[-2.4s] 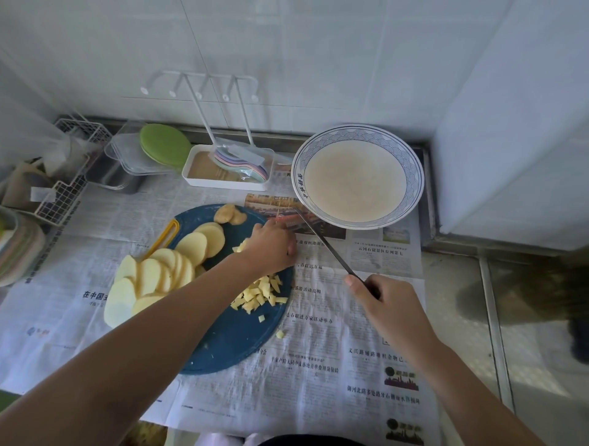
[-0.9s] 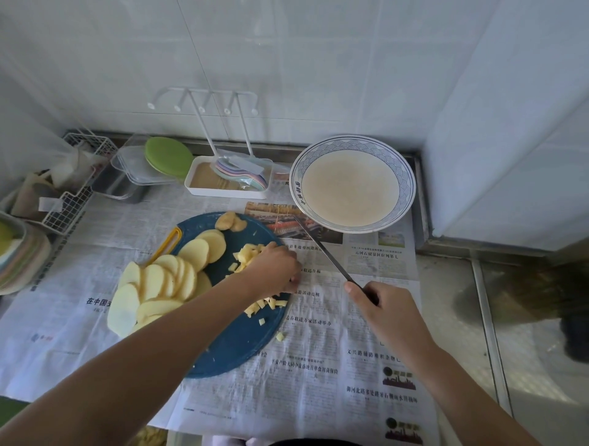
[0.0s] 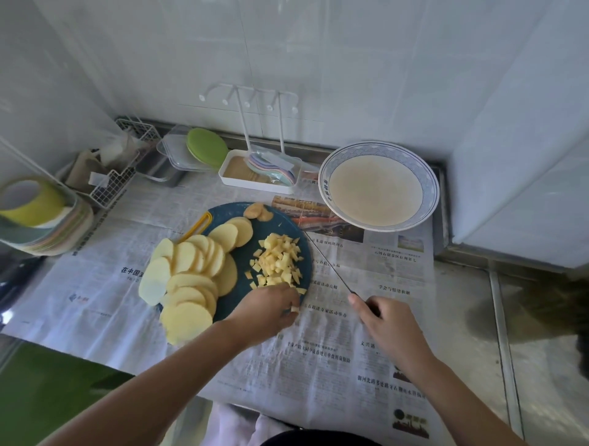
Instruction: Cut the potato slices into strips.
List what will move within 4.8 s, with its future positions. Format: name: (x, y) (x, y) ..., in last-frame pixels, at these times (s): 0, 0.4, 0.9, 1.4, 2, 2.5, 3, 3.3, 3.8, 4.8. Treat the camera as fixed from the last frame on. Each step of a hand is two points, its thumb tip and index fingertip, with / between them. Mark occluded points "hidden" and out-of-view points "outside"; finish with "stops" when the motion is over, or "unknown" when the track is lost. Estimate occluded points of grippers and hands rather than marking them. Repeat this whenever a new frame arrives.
black kitchen knife: (341, 279) (333, 272) (280, 297) (262, 315) (263, 312) (265, 315) (271, 316) (271, 314) (266, 310) (274, 339)
stack of potato slices: (187, 318) (187, 318) (189, 308) (194, 301) (197, 296) (196, 305) (232, 319) (223, 308) (236, 309) (236, 319)
large oval potato slice: (192, 282) (192, 282) (192, 282) (192, 282) (192, 282) (192, 282) (192, 282) (163, 294) stops
left hand: (297, 307)/(299, 301) (262, 271)/(265, 262) (213, 318)/(158, 283) (210, 316)/(161, 279) (218, 307)/(174, 276) (217, 314)/(191, 286) (248, 339)/(233, 294) (237, 327)/(219, 274) (247, 329)/(235, 282) (223, 341)/(240, 293)
right hand: (348, 297)/(367, 326) (343, 294)/(360, 322) (294, 320)/(310, 351) (274, 339)/(290, 365) (275, 334)/(289, 363) (278, 338)/(294, 365) (281, 326)/(295, 360) (283, 327)/(294, 366) (270, 328)/(279, 365) (284, 357)/(295, 398)

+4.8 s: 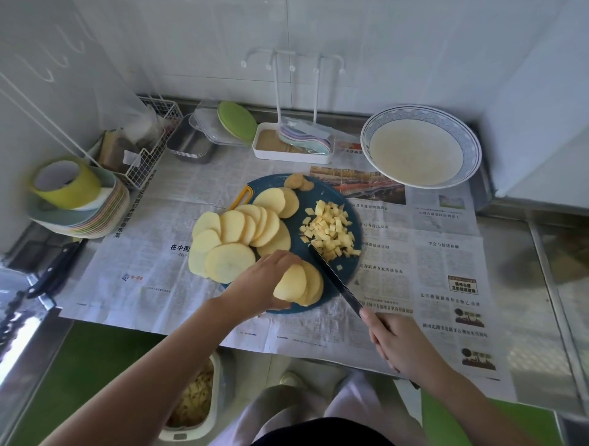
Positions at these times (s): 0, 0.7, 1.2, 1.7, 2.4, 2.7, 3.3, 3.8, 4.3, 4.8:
black kitchen knife: (348, 294) (343, 291) (342, 292) (330, 244) (358, 246) (343, 245) (355, 256) (350, 271) (365, 291) (364, 285)
stack of potato slices: (300, 283) (299, 288) (298, 287) (293, 285) (301, 287) (308, 289) (296, 284) (296, 286) (300, 283) (284, 281)
left hand: (292, 303)/(302, 257) (294, 309)/(304, 265) (288, 302)/(291, 271) (299, 296)/(302, 273) (299, 281)/(311, 256) (317, 293)/(321, 269) (284, 282)/(278, 286) (302, 304)/(284, 262) (297, 305)/(310, 255) (288, 299)/(277, 254)
right hand: (362, 309)/(378, 345) (355, 306)/(370, 341) (351, 305)/(369, 339) (316, 289)/(334, 291) (340, 286)/(357, 292) (322, 282)/(339, 287) (344, 288)/(350, 301) (341, 305)/(352, 319) (365, 322)/(374, 336) (363, 315)/(372, 329)

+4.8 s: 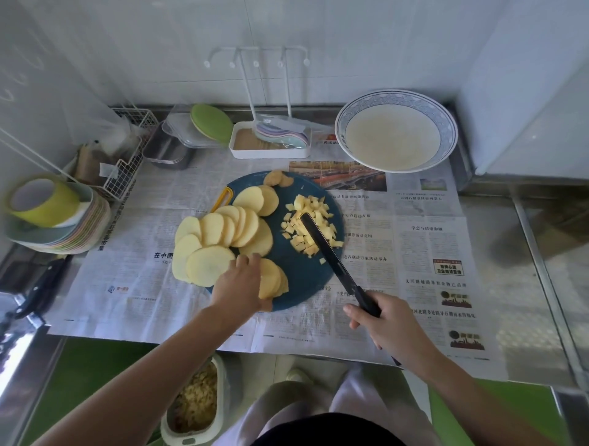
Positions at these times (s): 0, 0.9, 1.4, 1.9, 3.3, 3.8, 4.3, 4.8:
black kitchen knife: (344, 276) (366, 263) (360, 272) (352, 284) (337, 265) (335, 267) (337, 262) (338, 267)
stack of potato slices: (268, 279) (290, 259) (278, 289) (290, 286) (294, 260) stops
left hand: (273, 297)/(259, 253) (300, 283)/(288, 235) (279, 313)/(291, 264) (287, 306)/(307, 260) (318, 268)/(276, 233) (322, 277)/(281, 239) (310, 280)/(288, 247) (314, 280)/(290, 251)
right hand: (345, 306)/(355, 319) (363, 291)/(370, 306) (357, 298)/(365, 314) (361, 285)/(385, 312) (347, 277)/(373, 302) (345, 280)/(369, 304) (348, 274)/(372, 298) (348, 278)/(374, 302)

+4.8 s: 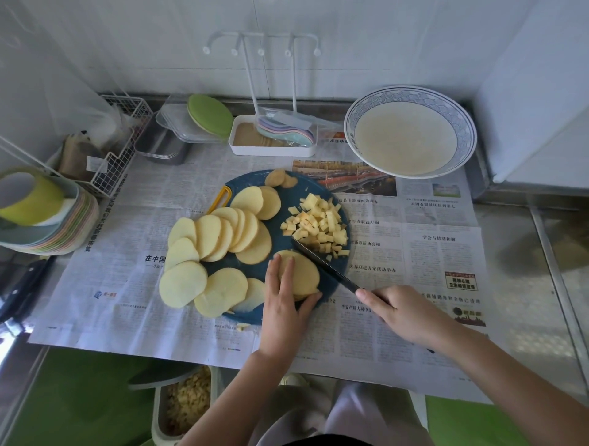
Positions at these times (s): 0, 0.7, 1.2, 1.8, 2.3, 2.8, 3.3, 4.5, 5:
black kitchen knife: (345, 280) (344, 283) (338, 278) (343, 278) (336, 288) (328, 281) (342, 286) (323, 288) (337, 291)
left hand: (318, 292)/(292, 259) (313, 286)/(300, 268) (314, 285)/(303, 271) (311, 288)/(301, 268) (311, 290)/(300, 273) (310, 289)/(302, 273) (311, 287)/(295, 271) (309, 285)/(292, 274) (302, 290)/(290, 274)
right hand: (356, 294)/(383, 319) (365, 295)/(388, 323) (355, 288)/(381, 318) (357, 280)/(382, 315) (355, 298)/(379, 328) (343, 291)/(370, 319) (354, 286)/(380, 326) (336, 292)/(363, 326) (349, 287)/(370, 330)

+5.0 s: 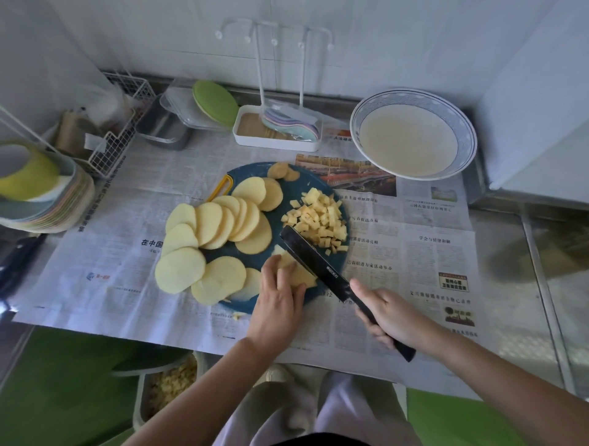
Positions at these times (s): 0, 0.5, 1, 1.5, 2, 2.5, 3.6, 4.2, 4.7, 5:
black kitchen knife: (337, 284) (332, 289) (325, 285) (324, 284) (334, 297) (321, 294) (328, 291) (320, 297) (314, 292) (326, 295)
left hand: (301, 282)/(289, 266) (301, 284)/(289, 271) (298, 285)/(288, 270) (300, 287)/(288, 269) (297, 289)/(287, 275) (296, 286)/(287, 274) (291, 287)/(283, 277) (292, 286)/(285, 281) (291, 286)/(284, 280) (285, 286)/(281, 280)
right hand: (349, 281)/(367, 323) (341, 286)/(367, 329) (334, 284)/(363, 327) (334, 284)/(350, 326) (344, 290)/(368, 335) (332, 300)/(362, 337) (338, 287)/(359, 333) (330, 297)/(361, 337) (327, 293)/(348, 336) (338, 292)/(359, 336)

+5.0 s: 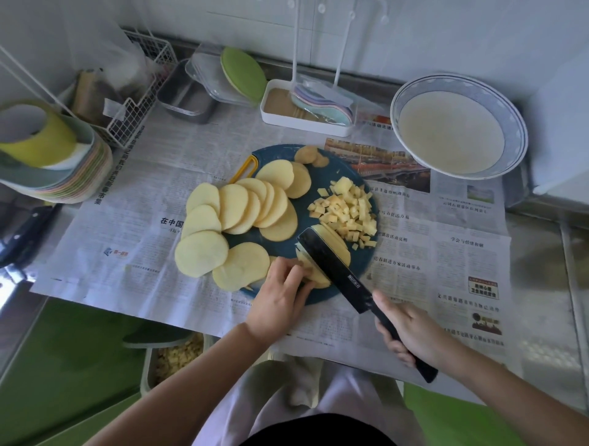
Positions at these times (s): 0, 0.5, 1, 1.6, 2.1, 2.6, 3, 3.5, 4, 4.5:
black kitchen knife: (355, 293) (355, 302) (343, 297) (346, 299) (357, 308) (350, 311) (345, 309) (336, 305) (329, 301) (325, 294)
left hand: (310, 278)/(306, 272) (310, 279)/(307, 273) (308, 277)/(304, 277) (309, 278)/(304, 277) (307, 276)/(304, 276) (308, 275)/(304, 277) (305, 273)/(302, 278) (305, 275)/(300, 280) stops
right hand: (370, 292)/(388, 338) (369, 300)/(394, 352) (355, 299)/(384, 344) (361, 297)/(378, 345) (367, 303)/(394, 356) (359, 307)/(388, 361) (355, 307)/(384, 359) (350, 313)/(378, 358) (344, 316)/(373, 355) (339, 307)/(359, 346)

